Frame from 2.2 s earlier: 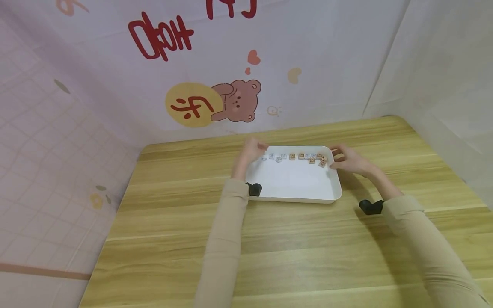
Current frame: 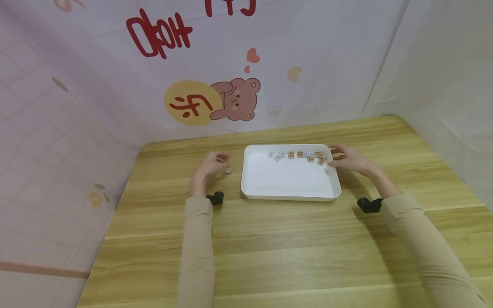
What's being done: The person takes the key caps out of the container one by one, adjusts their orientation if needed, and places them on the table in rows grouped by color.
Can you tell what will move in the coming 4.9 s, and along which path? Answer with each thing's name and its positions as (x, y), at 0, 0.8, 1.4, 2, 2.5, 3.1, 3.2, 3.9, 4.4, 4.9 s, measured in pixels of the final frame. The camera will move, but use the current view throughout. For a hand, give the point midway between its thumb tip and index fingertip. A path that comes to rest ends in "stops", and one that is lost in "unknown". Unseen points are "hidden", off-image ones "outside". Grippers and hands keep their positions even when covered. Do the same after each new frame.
white key cap: (270, 154) (270, 154) (270, 156) (269, 159) (267, 151) (237, 153) (231, 153) (218, 170) stops
left hand: (231, 160) (276, 149) (271, 156) (271, 159) (269, 152) (239, 154) (233, 155) (220, 171) stops

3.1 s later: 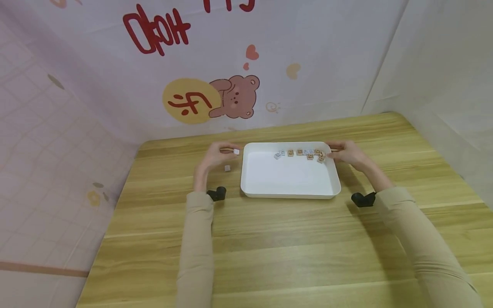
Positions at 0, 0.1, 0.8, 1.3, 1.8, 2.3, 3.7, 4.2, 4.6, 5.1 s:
white key cap: (236, 151) (230, 152) (218, 168) stops
white key cap: (277, 156) (277, 156) (277, 156) (277, 156) (277, 156) (277, 156) (278, 156) (277, 150) (267, 144) (240, 148)
left hand: (238, 152) (233, 153) (219, 169) (219, 170) (218, 171) (223, 156) (281, 156) (279, 148) (270, 145) (242, 148)

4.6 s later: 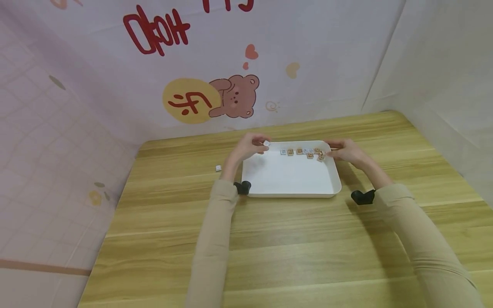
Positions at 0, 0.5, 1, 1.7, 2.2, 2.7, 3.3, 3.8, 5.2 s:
white key cap: (267, 143) (240, 147) (213, 159) (209, 167) stops
white key cap: (283, 151) (283, 151) (283, 151) (283, 151) (283, 151) (283, 151) (283, 151) (283, 154) (247, 142)
left hand: (270, 144) (242, 147) (213, 160) (209, 168) (221, 151) (278, 143) (287, 150) (286, 156) (250, 142)

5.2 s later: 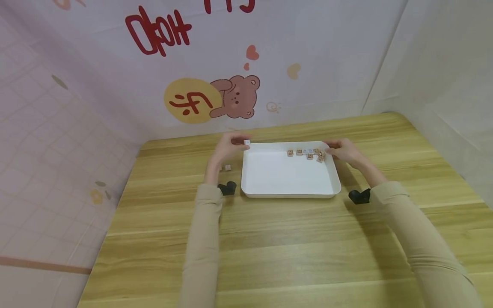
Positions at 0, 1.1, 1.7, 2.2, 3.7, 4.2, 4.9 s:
white key cap: (247, 142) (200, 165) (201, 168) hidden (201, 169) stops
left hand: (250, 143) (201, 167) (202, 169) (232, 139) (306, 154) (304, 158) (305, 145)

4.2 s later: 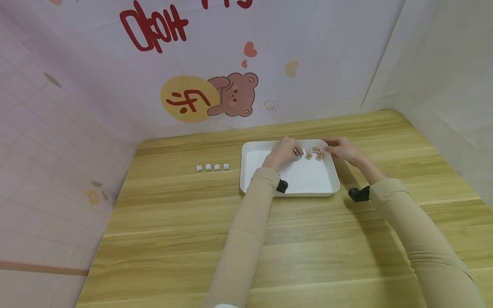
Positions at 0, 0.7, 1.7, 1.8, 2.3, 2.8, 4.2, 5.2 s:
white key cap: (300, 155) (298, 143) (222, 137) (213, 140) (192, 161) (191, 168) stops
left hand: (302, 156) (303, 143) (224, 137) (215, 141) (192, 162) (191, 168) (313, 145) (307, 153)

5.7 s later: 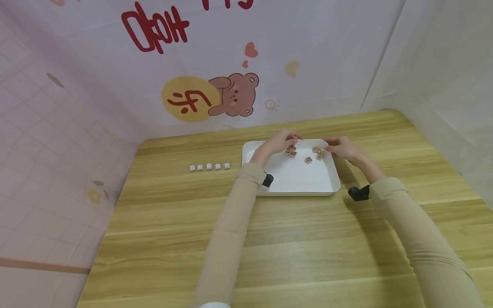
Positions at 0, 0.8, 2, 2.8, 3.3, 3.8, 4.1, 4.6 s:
white key cap: (298, 140) (269, 136) (186, 162) (184, 168) stops
left hand: (301, 141) (273, 135) (186, 163) (187, 160) (254, 135) (293, 143) (292, 150) (291, 156)

